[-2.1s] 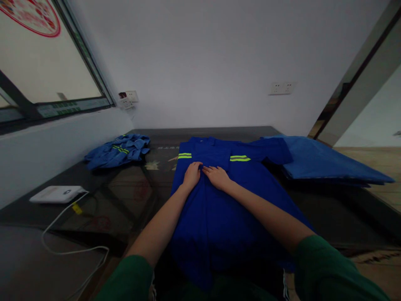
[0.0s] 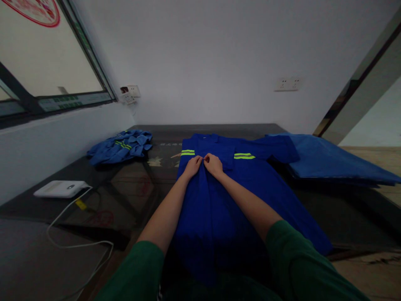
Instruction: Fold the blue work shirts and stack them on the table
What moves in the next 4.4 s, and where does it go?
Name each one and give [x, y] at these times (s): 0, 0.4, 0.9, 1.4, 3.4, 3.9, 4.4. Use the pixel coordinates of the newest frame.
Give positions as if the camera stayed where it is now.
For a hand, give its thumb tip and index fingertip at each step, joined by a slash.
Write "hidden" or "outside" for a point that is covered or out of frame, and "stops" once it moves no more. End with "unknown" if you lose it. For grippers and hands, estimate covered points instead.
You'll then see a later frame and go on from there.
royal blue work shirt with reflective stripes: [226, 192] [226, 193] [225, 193] [225, 193] [228, 193] [216, 190] [215, 196]
left hand: [201, 159]/[204, 162] [202, 159]/[203, 163] [203, 160]/[204, 163] [204, 162]/[204, 158] [206, 164]/[206, 158] [204, 161]/[204, 155] [196, 151]/[193, 145]
right hand: [206, 160]/[204, 160] [206, 166]/[204, 165] [208, 170]/[204, 169] [213, 168]/[208, 166] [272, 154]/[273, 148] [220, 149]/[212, 143] [230, 175]/[222, 171]

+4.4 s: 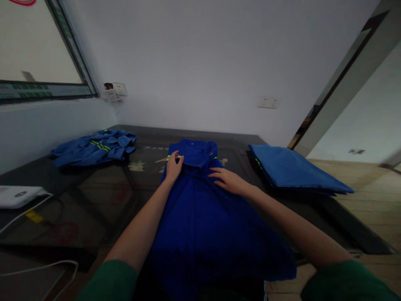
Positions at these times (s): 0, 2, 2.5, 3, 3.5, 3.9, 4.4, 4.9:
royal blue work shirt with reflective stripes: [199, 205] hidden [191, 183] [190, 188] [189, 190] [190, 189] [188, 203] [183, 202]

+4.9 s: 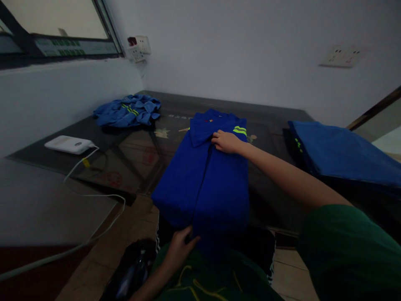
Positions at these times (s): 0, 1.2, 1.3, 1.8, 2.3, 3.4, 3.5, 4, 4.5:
royal blue work shirt with reflective stripes: [206, 171] [209, 170] [209, 170] [211, 168] [212, 171] [219, 177] [219, 177] [215, 173] [215, 175]
left hand: [201, 237]/[202, 233] [188, 251]/[193, 243] [185, 248]/[191, 247] [237, 190]/[244, 179] [237, 190]/[244, 179] [217, 183]/[225, 169] [213, 159]/[221, 149] [203, 142]/[212, 134] [213, 147]/[218, 142]
right hand: [216, 146]/[214, 146] [267, 233]/[259, 235] [259, 254]/[255, 261] [227, 236]/[222, 225] [228, 243]/[222, 232] [268, 262]/[259, 251] [269, 236]/[260, 236] [226, 151]/[220, 153] [232, 144]/[226, 144]

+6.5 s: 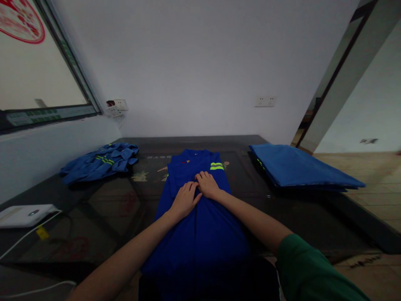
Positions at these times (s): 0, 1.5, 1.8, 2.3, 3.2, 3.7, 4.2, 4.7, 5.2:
royal blue work shirt with reflective stripes: [197, 213] [200, 203] [199, 203] [200, 206] [196, 195] stops
left hand: [200, 194]/[200, 186] [194, 199]/[202, 183] [194, 199]/[202, 184] [192, 198]/[201, 183] [191, 199]/[194, 185] [193, 200]/[192, 190] [198, 197]/[194, 200] [191, 191]/[195, 190] [190, 194]/[196, 191]
right hand: [197, 182]/[196, 179] [214, 153]/[216, 154] [214, 153]/[217, 154] [211, 152]/[212, 152] [200, 184]/[201, 181] [197, 181]/[199, 179] [197, 182]/[201, 181] [196, 182]/[198, 182] [195, 181]/[197, 182]

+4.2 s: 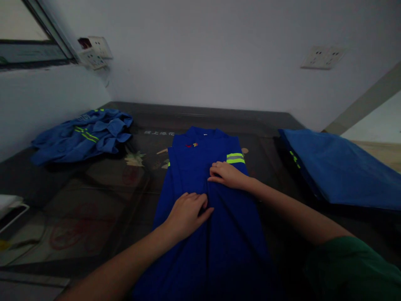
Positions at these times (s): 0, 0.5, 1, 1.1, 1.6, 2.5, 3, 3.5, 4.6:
royal blue work shirt with reflective stripes: [206, 209] [208, 206] [208, 206] [208, 206] [207, 210] [210, 230] [210, 230] [210, 230] [211, 217]
left hand: [210, 208]/[205, 210] [200, 195]/[205, 193] [199, 199]/[207, 195] [199, 201]/[206, 195] [202, 197]/[206, 197] [204, 206]/[213, 191] [203, 208]/[210, 193] [215, 233]/[212, 203] [221, 229]/[216, 199]
right hand: [208, 180]/[213, 179] [207, 180]/[210, 180] [206, 178]/[208, 179] [206, 177]/[207, 178] [206, 177]/[204, 173] [214, 173]/[213, 161] [207, 180]/[205, 167] [200, 178]/[201, 163] [206, 159]/[207, 149]

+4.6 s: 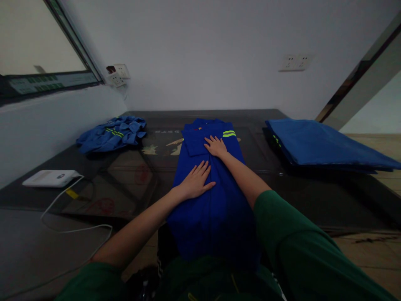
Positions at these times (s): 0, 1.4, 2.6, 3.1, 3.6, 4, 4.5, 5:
royal blue work shirt with reflective stripes: [209, 180] [213, 181] [215, 184] [222, 194] [233, 212] [212, 180] [211, 175] [212, 174]
left hand: [215, 184]/[212, 168] [182, 249]/[180, 239] unknown
right hand: [204, 144]/[205, 138] [249, 249]/[246, 250] [295, 256]/[285, 248] unknown

